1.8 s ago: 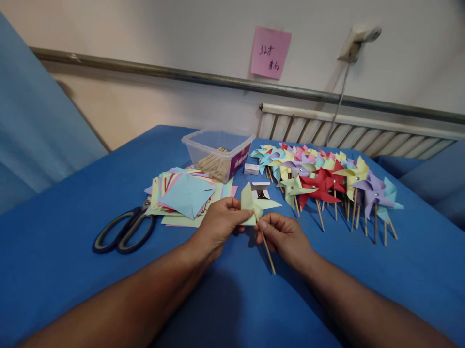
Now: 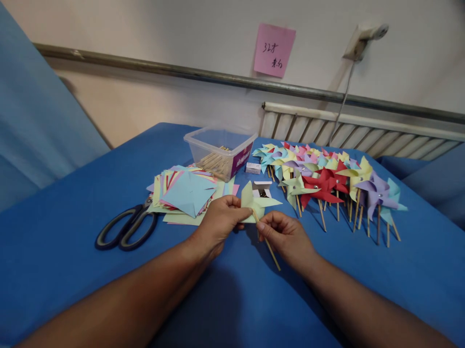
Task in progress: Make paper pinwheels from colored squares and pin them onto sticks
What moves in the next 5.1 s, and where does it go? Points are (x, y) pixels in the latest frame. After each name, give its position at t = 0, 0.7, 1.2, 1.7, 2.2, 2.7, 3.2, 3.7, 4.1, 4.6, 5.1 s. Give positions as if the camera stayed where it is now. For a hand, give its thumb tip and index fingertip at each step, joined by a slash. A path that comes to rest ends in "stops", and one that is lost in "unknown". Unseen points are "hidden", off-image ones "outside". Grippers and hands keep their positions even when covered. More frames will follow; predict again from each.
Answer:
pale green paper pinwheel: (256, 205) (257, 205) (257, 205) (257, 205) (258, 205) (259, 204) (259, 203) (257, 202) (257, 204) (272, 197) (274, 194)
thin wooden stick: (267, 243) (268, 243) (267, 243) (267, 244) (266, 246) (268, 245) (260, 245) (262, 244) (258, 243) (269, 236) (269, 229)
left hand: (253, 211)/(245, 211) (254, 210)/(245, 210) (254, 211)/(246, 210) (256, 212)/(246, 210) (257, 211)/(251, 210) (259, 211)/(253, 213) (260, 210)/(257, 207) (261, 210)/(256, 207) (263, 210)/(259, 203) (277, 208)/(270, 199) (278, 201)/(268, 195)
right hand: (256, 223)/(260, 233) (257, 223)/(261, 232) (257, 224)/(261, 232) (257, 221)/(262, 233) (257, 220)/(262, 232) (257, 220)/(262, 230) (258, 218)/(262, 227) (258, 216)/(263, 221) (262, 215)/(264, 205) (272, 197)/(267, 191) (274, 192)/(266, 186)

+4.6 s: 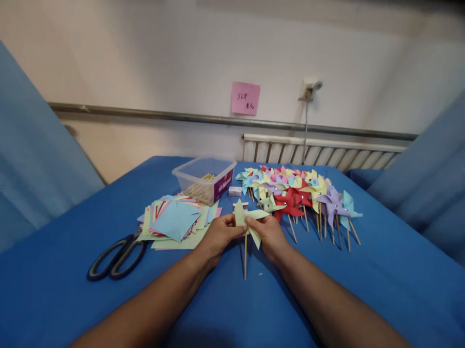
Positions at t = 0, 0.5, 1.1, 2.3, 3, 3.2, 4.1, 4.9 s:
pale green paper pinwheel: (247, 218) (249, 216) (247, 217) (231, 207) (231, 205) (234, 202) stops
thin wooden stick: (246, 253) (246, 248) (244, 251) (237, 235) (239, 232) (241, 230) stops
left hand: (251, 228)/(248, 220) (251, 222)/(244, 217) (248, 221)/(244, 217) (233, 210)/(231, 205) (234, 210)/(235, 205) (230, 208)/(235, 205) (234, 209)/(231, 204) (233, 208)/(235, 211)
right hand: (246, 219)/(244, 214) (248, 214)/(243, 209) (246, 215)/(241, 211) (234, 230)/(239, 233) (233, 232)/(240, 233) (235, 229)/(242, 231) (241, 223)/(240, 229) (239, 225)/(240, 230)

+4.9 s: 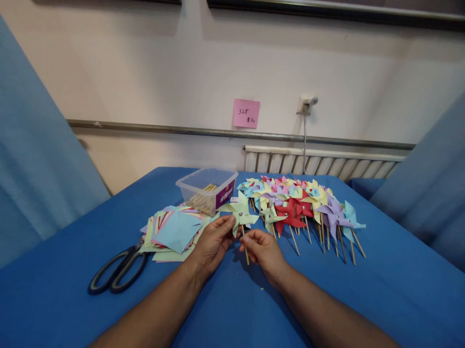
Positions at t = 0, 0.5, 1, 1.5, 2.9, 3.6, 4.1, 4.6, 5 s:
pale green paper pinwheel: (240, 214) (239, 215) (232, 224) (231, 225) (236, 220) stops
thin wooden stick: (245, 242) (244, 242) (241, 250) (241, 250) (243, 248) (244, 248) (243, 249) (244, 247) (241, 250)
left hand: (235, 219)/(238, 222) (221, 209)/(227, 209) (226, 212)/(226, 214) (226, 213)/(228, 214) (224, 218)/(228, 210) (225, 217)/(229, 212) (226, 218)/(230, 213) (226, 214)/(226, 207) (237, 220)/(239, 221)
right hand: (242, 236)/(242, 242) (241, 236)/(243, 243) (236, 245)/(240, 251) (236, 245)/(240, 251) (240, 241)/(241, 248) (240, 241)/(240, 248) (239, 242)/(240, 248) (241, 238)/(242, 245) (238, 243)/(239, 250)

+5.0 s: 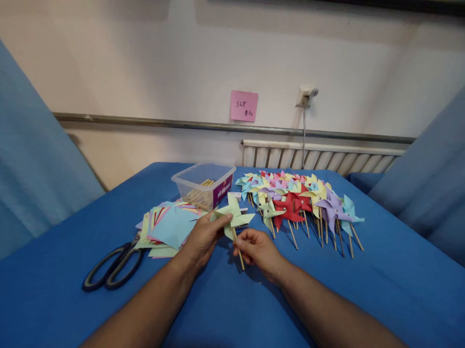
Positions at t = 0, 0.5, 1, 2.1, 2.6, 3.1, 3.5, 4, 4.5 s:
pale green paper pinwheel: (232, 216) (241, 228) (240, 227) (239, 225) (242, 230) (244, 234) (244, 241) (243, 233) (232, 223)
thin wooden stick: (238, 246) (242, 264) (245, 264) (237, 260) (232, 268) (231, 273) (225, 281) (231, 270) (230, 256)
left hand: (234, 216)/(236, 216) (240, 223)/(245, 220) (241, 225)/(246, 221) (241, 222)/(244, 219) (244, 227)/(250, 222) (245, 230)/(251, 225) (248, 237)/(256, 233) (245, 229)/(251, 225) (236, 219)/(238, 218)
right hand: (234, 239)/(236, 246) (236, 237)/(242, 236) (240, 232)/(244, 236) (247, 226)/(248, 224) (257, 218)/(250, 226) (251, 224)/(249, 231) (258, 217)/(251, 222) (262, 214)/(256, 222) (250, 223)/(251, 223)

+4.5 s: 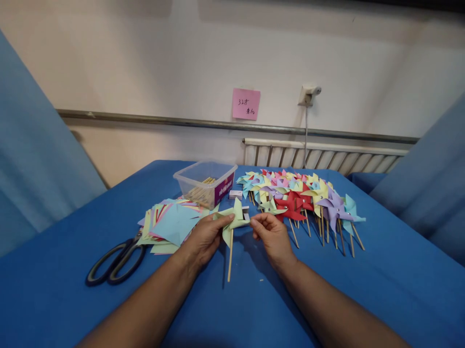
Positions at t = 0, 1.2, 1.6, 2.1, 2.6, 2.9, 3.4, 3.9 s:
pale green paper pinwheel: (233, 220) (233, 220) (233, 220) (233, 220) (234, 216) (240, 204) stops
thin wooden stick: (231, 253) (225, 254) (229, 254) (230, 254) (236, 247) (243, 235) stops
left hand: (237, 217)/(239, 215) (237, 217)/(240, 218) (238, 217)/(242, 215) (237, 217)/(239, 217) (233, 211)/(235, 213) (231, 209)/(237, 213) (234, 214)/(235, 217) (243, 221)/(242, 216)
right hand: (251, 220)/(253, 221) (252, 221)/(253, 224) (255, 220)/(255, 222) (255, 219)/(255, 222) (231, 244)/(235, 249) (242, 232)/(241, 238) (240, 234)/(241, 240) (236, 236)/(240, 239)

